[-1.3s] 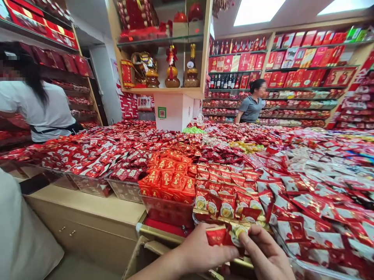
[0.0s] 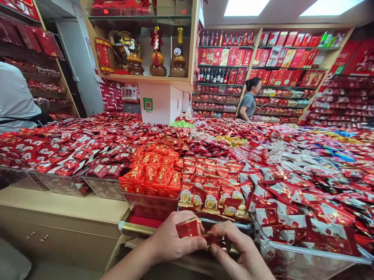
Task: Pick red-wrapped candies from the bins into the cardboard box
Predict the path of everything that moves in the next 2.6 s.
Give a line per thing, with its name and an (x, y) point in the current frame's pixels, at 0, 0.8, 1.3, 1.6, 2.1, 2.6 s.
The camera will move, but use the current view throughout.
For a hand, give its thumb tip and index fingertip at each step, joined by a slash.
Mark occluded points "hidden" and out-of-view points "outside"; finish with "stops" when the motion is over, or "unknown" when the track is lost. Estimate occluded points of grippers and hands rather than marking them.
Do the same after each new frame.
red durian candy packet: (214, 240) (207, 153) (188, 153) (189, 160) (190, 164) (210, 151)
left hand: (206, 244)/(202, 239) (204, 236)/(201, 238) (204, 243)/(201, 240) stops
right hand: (216, 245)/(213, 240) (208, 153)/(215, 153) (189, 152)/(192, 150) (190, 154)/(192, 156) (193, 156)/(194, 160) (215, 147)/(213, 148)

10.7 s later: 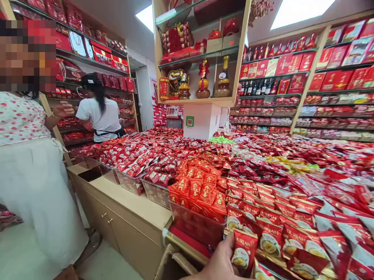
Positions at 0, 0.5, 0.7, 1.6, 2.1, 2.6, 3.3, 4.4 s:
red durian candy packet: (244, 250) (234, 232) (233, 231) (243, 245) (242, 245) (235, 232) (245, 235) (253, 178)
red durian candy packet: (264, 273) (269, 263) (268, 262) (258, 177) (252, 184) hidden hidden hidden
left hand: outside/(263, 243) (264, 261)/(248, 228) (262, 256)/(248, 225) (252, 257)/(249, 235) (252, 259)/(251, 239) (239, 236)/(243, 235) (237, 228)/(253, 240) (250, 253)/(248, 236)

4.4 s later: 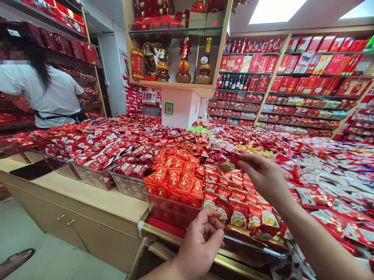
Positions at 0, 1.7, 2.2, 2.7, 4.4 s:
red durian candy packet: hidden hidden hidden (235, 267) (310, 260)
left hand: (223, 232)/(222, 218) (222, 240)/(227, 240) (224, 245)/(230, 245) (246, 271)/(242, 250) (239, 247)/(244, 246)

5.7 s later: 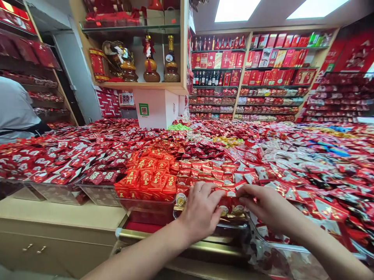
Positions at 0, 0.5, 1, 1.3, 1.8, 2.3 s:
left hand: (222, 209)/(226, 193) (219, 253)/(221, 246) (230, 220)/(228, 221) (234, 222)/(232, 221) (231, 221)/(230, 221) (230, 215)/(234, 197)
right hand: (241, 198)/(238, 202) (239, 204)/(238, 206) (245, 200)/(243, 201) (244, 201)/(243, 205) (244, 210)/(243, 209) (243, 207)/(242, 208)

